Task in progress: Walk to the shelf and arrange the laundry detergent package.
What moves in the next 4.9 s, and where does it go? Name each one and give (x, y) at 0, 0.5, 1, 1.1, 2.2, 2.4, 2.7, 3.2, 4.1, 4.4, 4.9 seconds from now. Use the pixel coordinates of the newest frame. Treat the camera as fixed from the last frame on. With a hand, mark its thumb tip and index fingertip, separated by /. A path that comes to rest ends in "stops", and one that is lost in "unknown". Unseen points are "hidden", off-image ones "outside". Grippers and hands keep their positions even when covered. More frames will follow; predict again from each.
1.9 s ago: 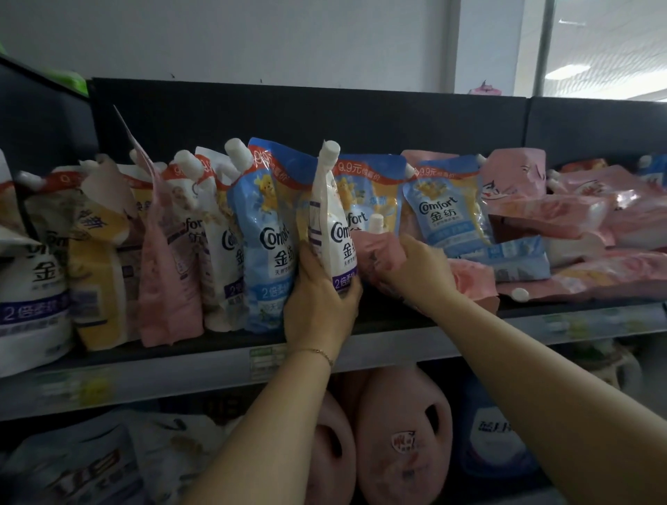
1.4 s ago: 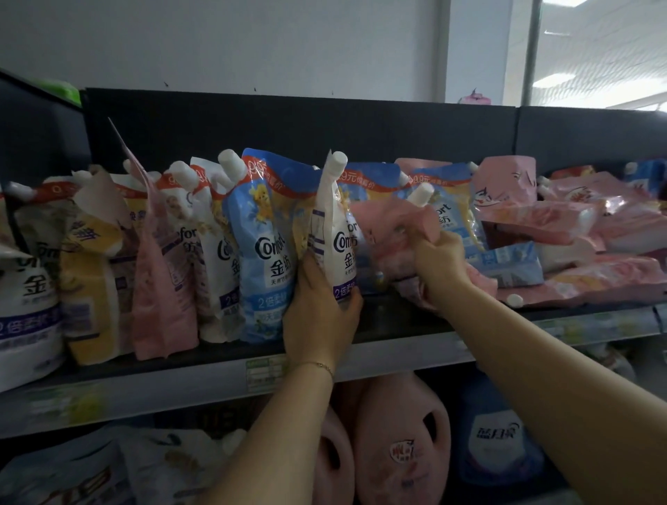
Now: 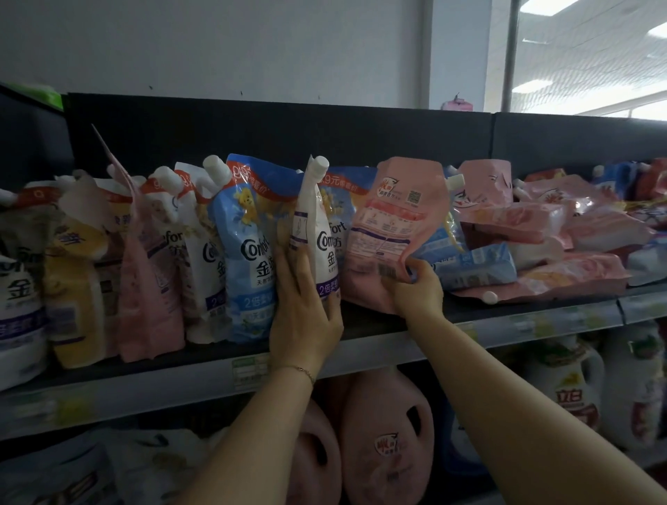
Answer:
light blue softener pouch: (471, 268) (471, 268) (471, 268) (471, 268) (475, 262) (470, 266) (470, 266) (449, 263) (454, 268) (454, 261) (458, 225)
left hand: (336, 291)/(296, 244) (328, 295)/(314, 271) (342, 299)/(342, 283) (348, 300)/(347, 281) (456, 282)/(453, 274) (454, 282)/(453, 277) (454, 283)/(446, 264) (450, 282)/(443, 262) (451, 280)/(451, 266) (448, 280)/(447, 268) (461, 276)/(447, 260)
right hand: (385, 274)/(401, 261) (386, 278)/(405, 259) (392, 260)/(392, 240) (395, 263)/(395, 244) (445, 269)/(442, 245) (439, 270)/(441, 255) (447, 261)/(447, 256) (454, 256)/(472, 260) (454, 250)/(466, 252) (468, 237)/(476, 250) (496, 204)/(496, 228)

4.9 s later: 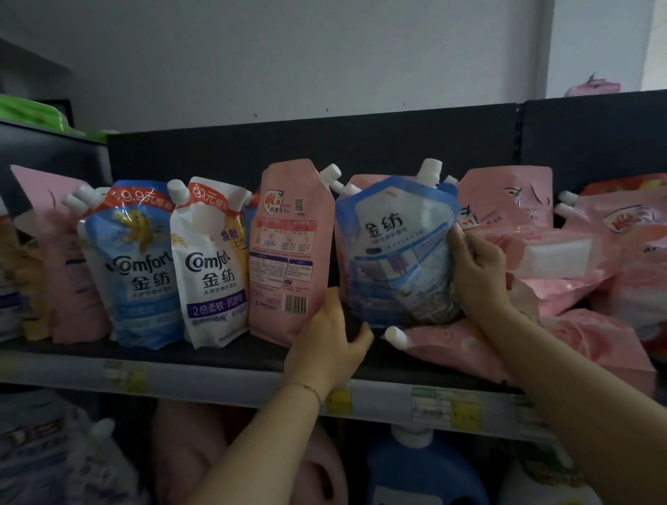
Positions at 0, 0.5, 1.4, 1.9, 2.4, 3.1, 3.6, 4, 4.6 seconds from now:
light blue softener pouch: (398, 253) (378, 260) (295, 216) (283, 266) (278, 269) (277, 275) stops
pink detergent pouch: (532, 349) (532, 349) (532, 349) (532, 349) (532, 349) (532, 349) (529, 348) (527, 346) (477, 282)
left hand: (371, 319)/(353, 297) (380, 316)/(348, 280) (317, 259)/(228, 167) (293, 294)/(253, 223) (268, 305)/(256, 253) (366, 325)/(368, 302) (410, 330)/(401, 344) (417, 332)/(394, 341) (459, 332)/(407, 307)
right hand: (451, 229)/(449, 262) (422, 231)/(411, 252) (344, 218)/(325, 236) (281, 316)/(324, 255) (312, 333)/(334, 289) (408, 339)/(425, 325) (460, 367)/(459, 329) (430, 343)/(435, 325) (486, 229)/(480, 260)

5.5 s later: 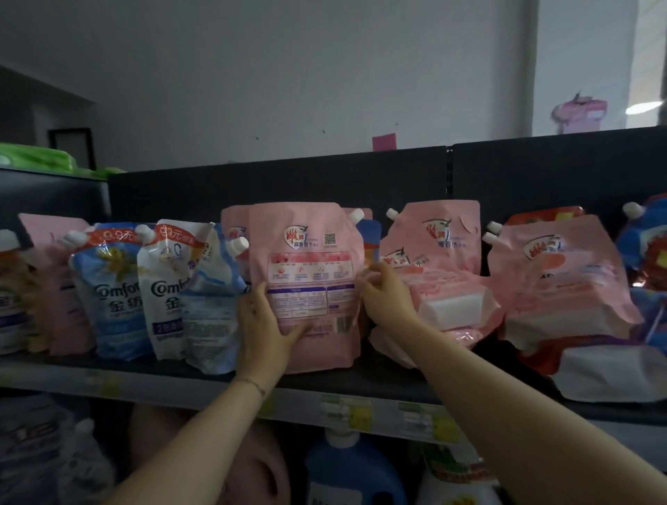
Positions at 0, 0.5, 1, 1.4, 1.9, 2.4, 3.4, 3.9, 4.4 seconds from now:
pink detergent pouch: (443, 297) (437, 291) (436, 295) (445, 294) (466, 289) (491, 280) stops
pink detergent pouch: (432, 342) (432, 342) (432, 342) (432, 342) (432, 342) (432, 342) (410, 347) (407, 347) (412, 333)
left hand: (313, 321)/(267, 282) (328, 327)/(325, 311) (374, 304)/(371, 324) (405, 286)/(398, 302) (439, 278)/(434, 288) (419, 257)/(440, 281) (425, 304)/(412, 315) (410, 316)/(411, 331) (415, 302)/(413, 316)
right hand: (363, 275)/(364, 267) (395, 288)/(405, 281) (407, 325)/(415, 295) (410, 349)/(426, 307) (416, 362)/(443, 319) (408, 343)/(475, 291) (413, 340)/(474, 300) stops

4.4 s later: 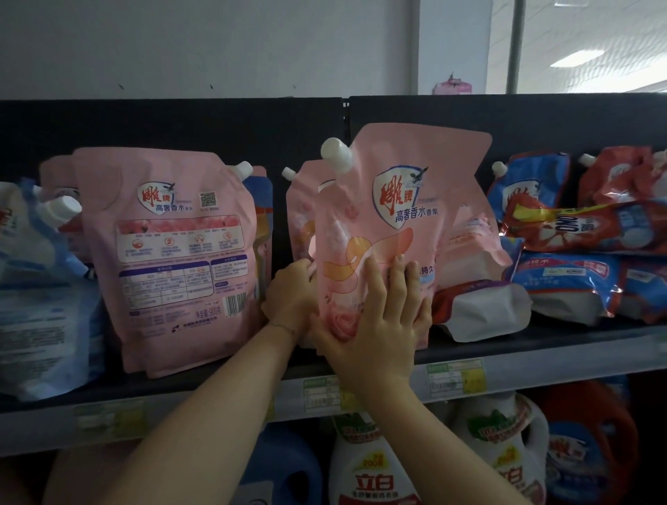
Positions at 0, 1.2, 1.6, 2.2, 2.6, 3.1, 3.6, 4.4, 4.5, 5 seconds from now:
pink detergent pouch: (388, 237) (378, 235) (383, 234) (365, 241) (367, 240) (353, 242) (310, 246) stops
pink detergent pouch: (311, 302) hidden hidden (296, 232) (290, 228) (290, 219) hidden hidden hidden (370, 219)
pink detergent pouch: (469, 231) (469, 231) (469, 231) (469, 231) (469, 231) (469, 231) (469, 231) (469, 220) (459, 221) (445, 220)
right hand: (315, 309)/(377, 258) (313, 313)/(368, 259) (314, 315)/(369, 261) (311, 321)/(356, 263) (309, 318)/(356, 262) (311, 314)/(359, 268) (321, 320)/(342, 289) (422, 249)/(424, 241) (433, 240)/(435, 230) (449, 224)/(488, 199)

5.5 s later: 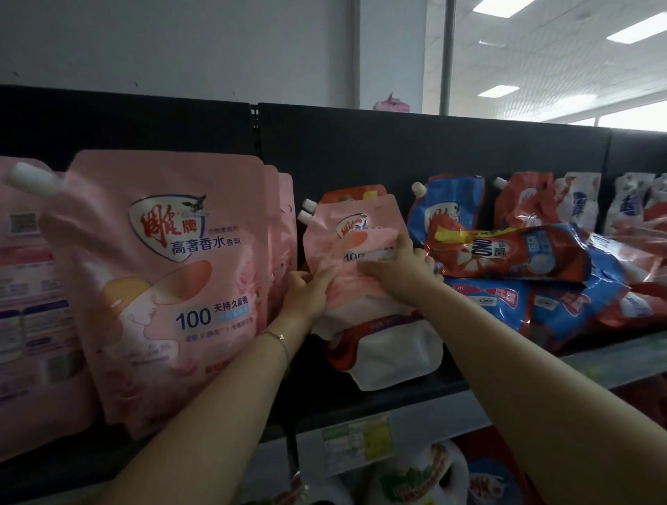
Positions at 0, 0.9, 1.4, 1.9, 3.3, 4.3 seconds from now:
pink detergent pouch: (356, 248) (314, 252) (299, 254) (296, 271) (267, 273) (267, 273)
red OMO pouch with blue label: (365, 310) (365, 310) (365, 310) (365, 310) (369, 273) (390, 254)
red OMO pouch with purple label: (388, 349) (388, 349) (388, 349) (388, 349) (374, 342) (369, 343)
left hand: (342, 259)/(322, 283) (328, 225)/(343, 239) (295, 248)/(278, 245) (265, 295)/(237, 296) (369, 291)/(364, 299) (380, 298)/(355, 312)
right hand: (358, 259)/(402, 234) (316, 275)/(321, 194) (293, 301)/(300, 223) (300, 335)/(280, 295) (358, 274)/(361, 244) (402, 241)/(407, 232)

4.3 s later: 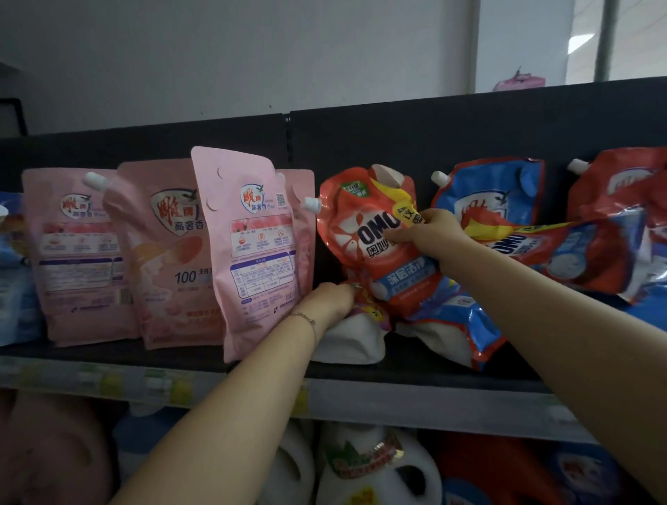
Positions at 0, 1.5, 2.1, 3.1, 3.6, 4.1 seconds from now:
red OMO pouch with blue label: (384, 245) (383, 242) (399, 237) (380, 240) (368, 233) (360, 243)
red OMO pouch with purple label: (352, 328) (344, 297) (349, 299) (342, 300) (310, 258) (322, 257)
left hand: (368, 287)/(354, 300) (315, 270)/(327, 256) (344, 280)/(355, 252) (351, 255)/(328, 250) (303, 244)/(303, 232) (322, 245)/(314, 224)
right hand: (381, 231)/(401, 223) (401, 241)/(411, 231) (409, 239)/(420, 227) (382, 251)/(393, 244) (374, 226)/(376, 241) (350, 241)/(368, 243)

